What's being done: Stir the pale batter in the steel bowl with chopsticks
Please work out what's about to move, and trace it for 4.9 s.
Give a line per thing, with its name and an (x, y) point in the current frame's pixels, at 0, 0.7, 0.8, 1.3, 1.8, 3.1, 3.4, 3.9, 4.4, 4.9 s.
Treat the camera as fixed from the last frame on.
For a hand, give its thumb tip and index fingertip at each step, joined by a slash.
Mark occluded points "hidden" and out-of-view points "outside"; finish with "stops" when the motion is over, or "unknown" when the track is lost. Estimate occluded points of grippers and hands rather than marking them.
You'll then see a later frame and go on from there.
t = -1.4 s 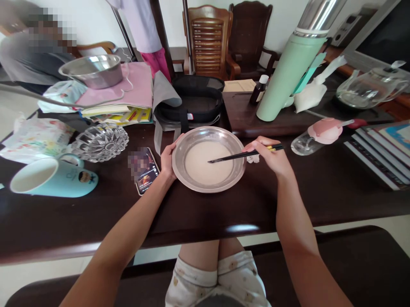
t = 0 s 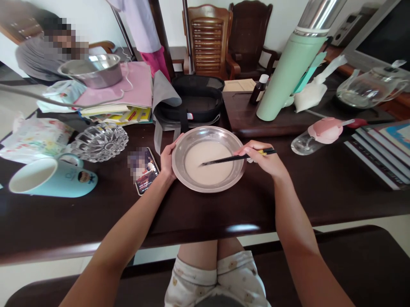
black chopsticks with gold bands: (238, 158) (245, 159) (238, 158) (244, 153) (251, 157) (245, 153) (245, 153) (250, 155) (238, 159) (248, 153)
right hand: (244, 148)/(241, 157) (247, 144)/(246, 157) (243, 148)/(242, 157) (247, 143)/(244, 153) (252, 140)/(249, 155) (248, 142)/(246, 153) (248, 142)/(245, 153) (249, 140)/(248, 154) (244, 147)/(243, 156) (250, 140)/(248, 153)

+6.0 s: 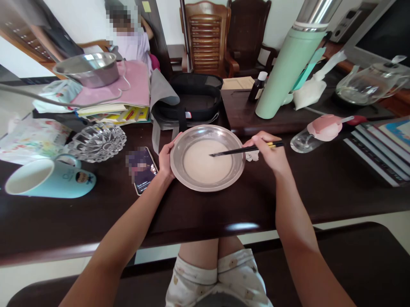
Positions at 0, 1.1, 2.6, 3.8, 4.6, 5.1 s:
left hand: (175, 141)/(181, 131) (176, 141)/(182, 130) (175, 142)/(181, 131) (174, 142)/(181, 140) unknown

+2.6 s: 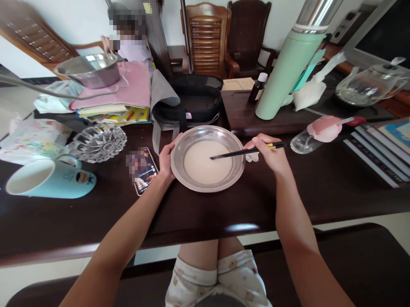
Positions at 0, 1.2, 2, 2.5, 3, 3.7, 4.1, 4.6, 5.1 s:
black chopsticks with gold bands: (248, 152) (244, 156) (242, 155) (242, 155) (247, 152) (246, 151) (249, 152) (242, 157) (240, 153)
left hand: (176, 143)/(181, 132) (174, 143)/(181, 141) unknown

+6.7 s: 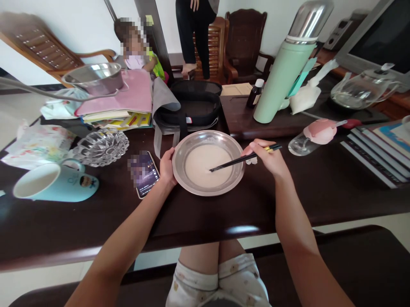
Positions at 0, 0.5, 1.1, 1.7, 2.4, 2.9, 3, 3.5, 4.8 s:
black chopsticks with gold bands: (245, 159) (236, 157) (242, 160) (247, 158) (247, 157) (239, 160) (237, 157) (247, 156) (235, 160)

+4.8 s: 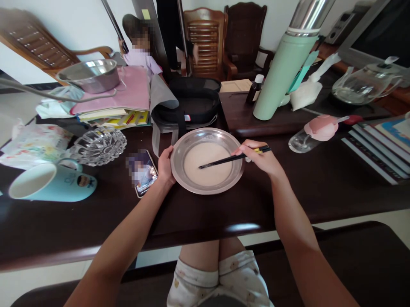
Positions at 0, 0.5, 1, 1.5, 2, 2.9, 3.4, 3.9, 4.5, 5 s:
black chopsticks with gold bands: (235, 158) (247, 153) (241, 158) (240, 155) (247, 157) (236, 157) (248, 154) (238, 160) (244, 156) (236, 158)

